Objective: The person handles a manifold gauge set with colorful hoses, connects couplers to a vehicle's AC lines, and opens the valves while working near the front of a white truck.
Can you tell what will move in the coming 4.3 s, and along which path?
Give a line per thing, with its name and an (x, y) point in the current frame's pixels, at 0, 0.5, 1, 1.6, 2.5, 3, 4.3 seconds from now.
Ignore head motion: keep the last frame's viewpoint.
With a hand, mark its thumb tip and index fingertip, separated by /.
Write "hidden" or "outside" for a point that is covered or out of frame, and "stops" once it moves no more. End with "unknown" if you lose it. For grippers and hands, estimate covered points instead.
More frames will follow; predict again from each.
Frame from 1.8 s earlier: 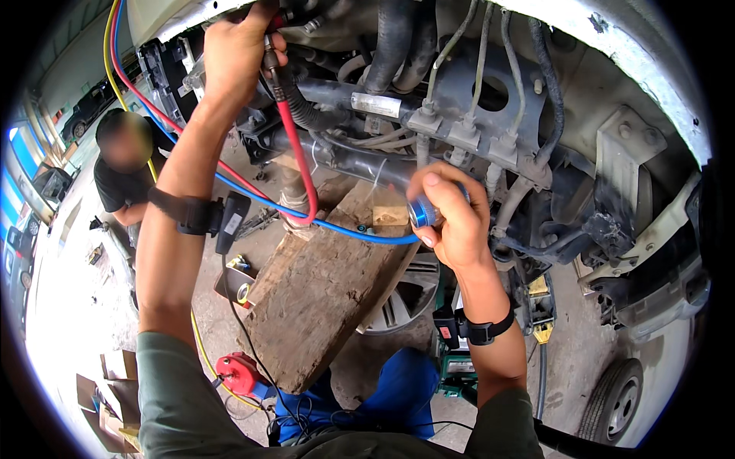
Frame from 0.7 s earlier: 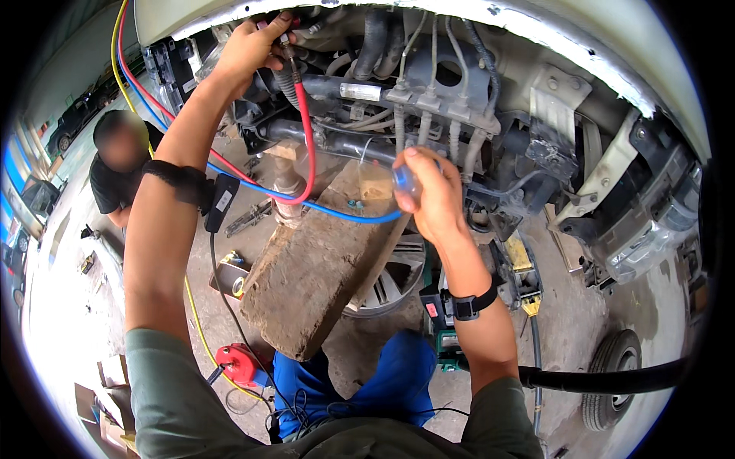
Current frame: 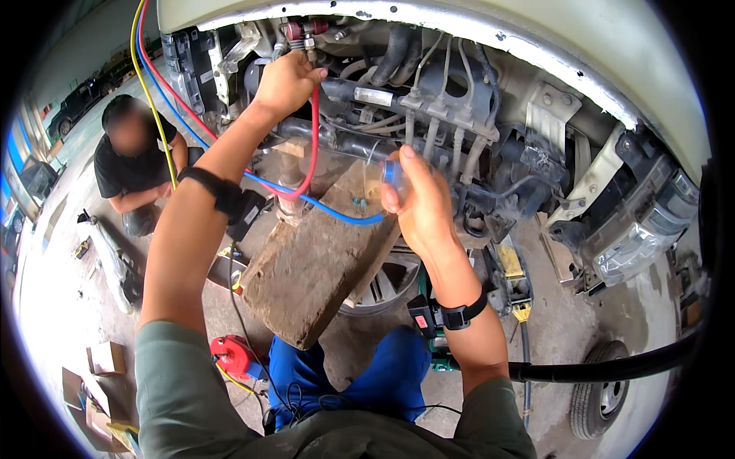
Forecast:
blue AC coupler with blue hose: (392, 173) (401, 159) (386, 130) (305, 114) (304, 48) (323, 41) (329, 42)
left hand: (326, 72)/(308, 72) (319, 72)/(303, 74) (378, 144)/(352, 130) (317, 119)/(316, 97) (302, 35)/(311, 53) (329, 36)/(304, 38) (323, 38)/(315, 53)
right hand: (411, 145)/(395, 165) (418, 138)/(406, 155) (419, 116)/(388, 122) (296, 190)/(282, 193) (304, 131)/(299, 154) (349, 107)/(346, 123) (361, 101)/(357, 117)

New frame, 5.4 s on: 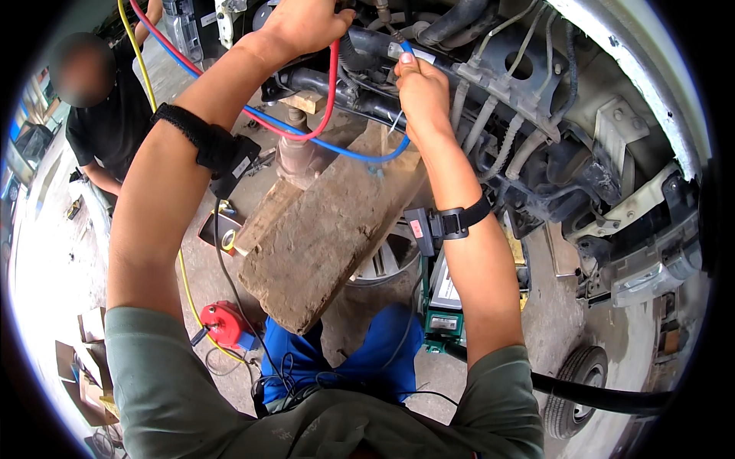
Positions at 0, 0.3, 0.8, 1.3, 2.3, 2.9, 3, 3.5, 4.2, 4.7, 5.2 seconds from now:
blue AC coupler with blue hose: (379, 6) outside outside outside outside outside outside outside outside stops
left hand: (346, 12)/outside (356, 14)/(335, 1) outside/(339, 1) (358, 3)/outside outside/(331, 7) (372, 1)/(335, 9) (376, 2)/(340, 10) outside/(335, 5) (377, 1)/(334, 14) (375, 1)/(333, 15) (363, 39)/(322, 30)
right hand: (404, 54)/(394, 74) (400, 55)/(391, 74) (396, 53)/(386, 68) (382, 62)/(397, 64) (343, 11)/outside outside outside outside (391, 5)/(399, 10) (433, 120)/(435, 116) (385, 128)/(386, 121)

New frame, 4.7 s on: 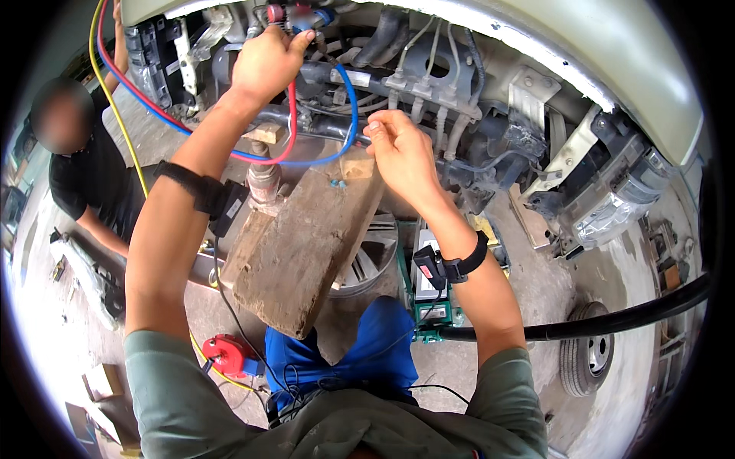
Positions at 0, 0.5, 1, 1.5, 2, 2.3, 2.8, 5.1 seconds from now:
left hand: (313, 38)/(280, 54) (308, 70)/(272, 68) (302, 65)/(280, 69) (300, 61)/(278, 67) (309, 65)/(277, 66) (335, 54)/(277, 57) (328, 49)/(270, 45) (299, 55)/(285, 25)
right hand: (374, 126)/(375, 122) (336, 140)/(336, 135) (359, 158)/(359, 156) (315, 67)/(325, 71) (393, 185)/(392, 186) (421, 219)/(418, 221) (423, 232)/(419, 235) (377, 311)/(376, 316)

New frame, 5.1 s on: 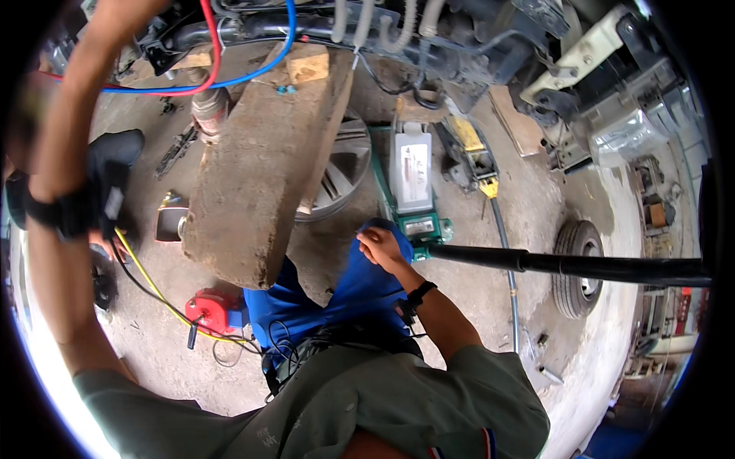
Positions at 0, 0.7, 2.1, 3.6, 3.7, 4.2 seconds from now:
left hand: outside (385, 384)/(382, 366) (232, 229)/(244, 228) (226, 228)/(239, 223) stops
right hand: (359, 235)/(359, 241) (371, 232)/(371, 237) (367, 223)/(372, 224) (369, 218)/(377, 219) stops

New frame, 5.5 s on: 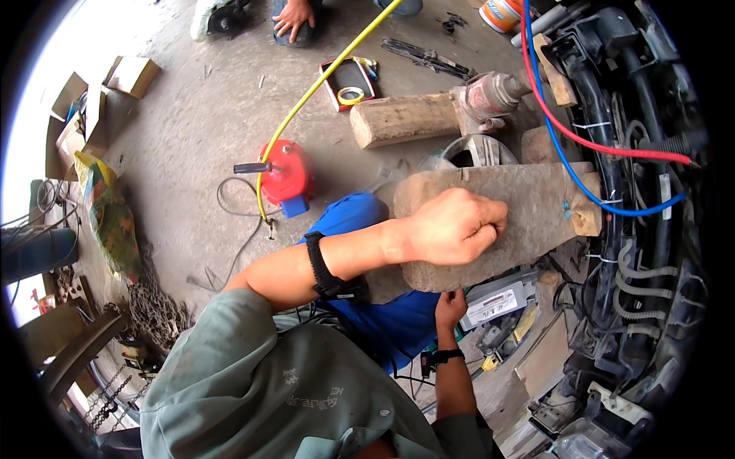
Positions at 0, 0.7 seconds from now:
left hand: (486, 230)/(490, 232) (457, 210)/(460, 225)
right hand: (448, 287)/(449, 291) (431, 285)/(437, 290)

